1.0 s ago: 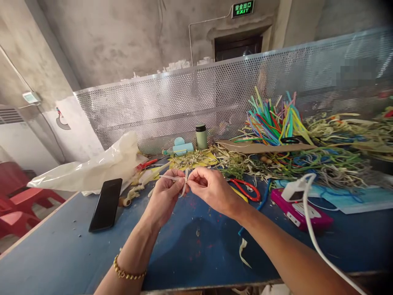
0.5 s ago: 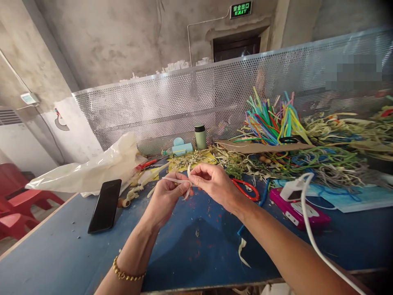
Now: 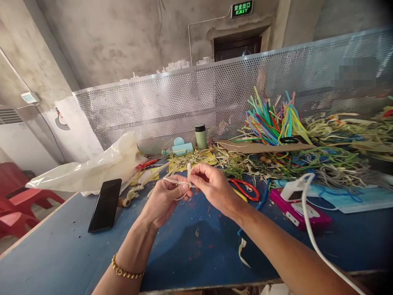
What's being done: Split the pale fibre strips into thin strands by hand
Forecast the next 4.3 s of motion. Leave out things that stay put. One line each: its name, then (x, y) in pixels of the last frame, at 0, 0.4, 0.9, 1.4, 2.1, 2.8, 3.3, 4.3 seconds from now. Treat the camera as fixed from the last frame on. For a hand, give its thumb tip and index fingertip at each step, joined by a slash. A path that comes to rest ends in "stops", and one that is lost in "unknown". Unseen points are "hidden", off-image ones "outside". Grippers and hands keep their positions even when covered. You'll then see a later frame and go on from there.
pale crossed fibre strips: (189, 182) (187, 181) (187, 181) (187, 181) (183, 176) (181, 175) (184, 178) (186, 179)
left hand: (192, 186)/(191, 186) (189, 178)/(188, 182) (188, 178)/(185, 183) (191, 181)/(189, 183) (186, 177)/(186, 179) (182, 175)/(181, 176) (184, 175)/(183, 180) (190, 181)/(189, 182)
right hand: (189, 175)/(191, 180) (189, 171)/(192, 182) (189, 181)/(189, 184) (187, 179)/(189, 183) (185, 181)/(188, 190) (191, 171)/(192, 182) (188, 179)/(188, 186) (187, 176)/(188, 179)

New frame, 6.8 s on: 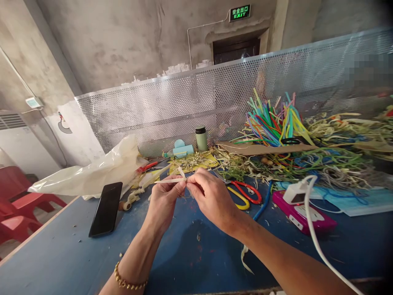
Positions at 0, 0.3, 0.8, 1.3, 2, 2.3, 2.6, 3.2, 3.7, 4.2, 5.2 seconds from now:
pale crossed fibre strips: (185, 179) (184, 180) (189, 182) (189, 183) (191, 187) (191, 186) (190, 188) (186, 183) (186, 187) (185, 189) (186, 184)
left hand: (187, 181)/(188, 188) (186, 179)/(189, 186) (191, 184)/(192, 189) (193, 187)/(193, 189) (197, 194)/(194, 196) (194, 190)/(189, 199) (193, 191)/(193, 199) (187, 183)/(185, 187) (187, 187)/(187, 193) (189, 190)/(186, 199) (189, 185)/(192, 187)
right hand: (189, 182)/(190, 190) (188, 183)/(188, 189) (192, 174)/(195, 185) (188, 181)/(192, 186) (195, 186)/(196, 191) (194, 189)/(194, 192) (190, 189)/(192, 191) (191, 181)/(187, 184) (191, 185)/(190, 190) (188, 185)/(191, 190) (191, 181)/(192, 187)

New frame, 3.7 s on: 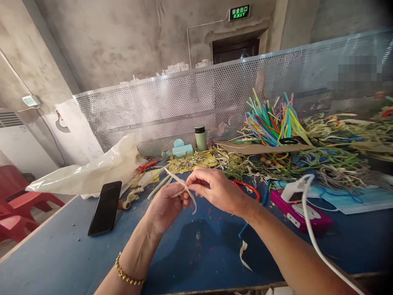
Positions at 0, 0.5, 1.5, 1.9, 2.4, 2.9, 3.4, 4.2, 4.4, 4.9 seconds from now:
left hand: (187, 186)/(187, 191) (188, 189)/(186, 198) (188, 184)/(191, 186) (191, 186)/(191, 187) (188, 183)/(190, 183) (190, 182)/(192, 190) (192, 184)/(190, 185) (192, 183)/(189, 187) (190, 183)/(190, 183) (187, 181)/(188, 188)
right hand: (191, 184)/(190, 188) (188, 184)/(191, 189) (191, 180)/(192, 185) (192, 181)/(193, 186) (192, 176)/(192, 174) (192, 179)/(195, 186) (191, 180)/(194, 188) (189, 183)/(189, 185) stops

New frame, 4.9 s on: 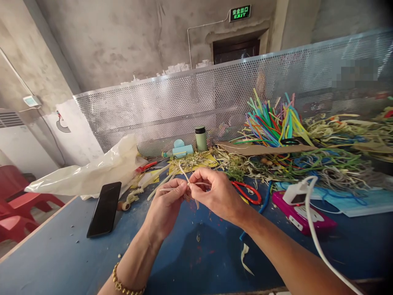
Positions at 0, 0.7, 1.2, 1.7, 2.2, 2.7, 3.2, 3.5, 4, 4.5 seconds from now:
left hand: (188, 183)/(188, 190) (190, 185)/(189, 191) (184, 179)/(181, 185) (185, 181)/(180, 188) (185, 180)/(180, 187) (185, 180)/(186, 187) (186, 181)/(187, 188) (185, 181)/(185, 191) (176, 174)/(185, 174) (187, 182)/(188, 180)
right hand: (191, 187)/(190, 187) (192, 190)/(192, 188) (195, 173)/(195, 178) (190, 189)/(192, 196) (188, 191)/(192, 201) (189, 181)/(189, 187) (188, 184)/(189, 189) (188, 183)/(191, 188) (190, 175)/(192, 183) (187, 179)/(187, 181)

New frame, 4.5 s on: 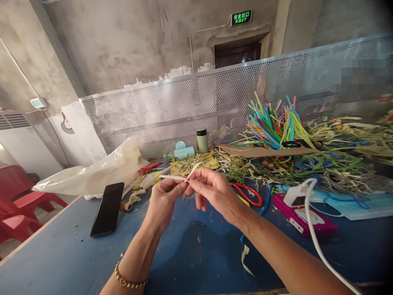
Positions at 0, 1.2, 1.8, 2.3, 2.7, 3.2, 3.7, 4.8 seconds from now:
pale crossed fibre strips: (187, 179) (187, 179) (195, 178) (200, 173) (200, 175) (188, 185) (193, 183) (189, 182)
left hand: (189, 183)/(189, 181) (188, 180)/(187, 188) (192, 184)/(193, 186) (189, 184)/(186, 186) (173, 182)/(179, 173) (192, 185)/(189, 185) (195, 188)/(196, 187) (192, 184)/(192, 183)
right hand: (189, 180)/(189, 182) (192, 193)/(185, 174) (193, 174)/(193, 183) (199, 166)/(198, 175) (198, 171)/(199, 181) (197, 172)/(194, 175) (192, 179)/(195, 185) (191, 184)/(190, 183)

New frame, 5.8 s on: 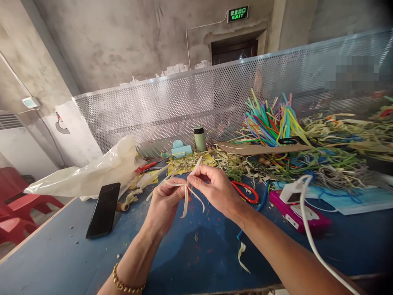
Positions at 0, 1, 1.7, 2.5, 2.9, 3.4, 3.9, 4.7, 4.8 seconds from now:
pale crossed fibre strips: (187, 185) (193, 192) (190, 182) (192, 186) (186, 183) (182, 179) (180, 181) (181, 184) (181, 184)
left hand: (191, 186)/(189, 186) (196, 191)/(198, 197) (191, 186)/(194, 183) (196, 189)/(197, 191) (187, 182)/(187, 185) (186, 183)/(186, 182) (174, 173)/(185, 178) (182, 183)/(181, 179) (182, 181)/(180, 179)
right hand: (188, 176)/(191, 184) (187, 180)/(188, 185) (189, 180)/(191, 183) (192, 179)/(193, 181) (188, 181)/(189, 185) (189, 179)/(185, 183) (192, 186)/(182, 182) (186, 181)/(178, 180) (186, 181)/(178, 181)

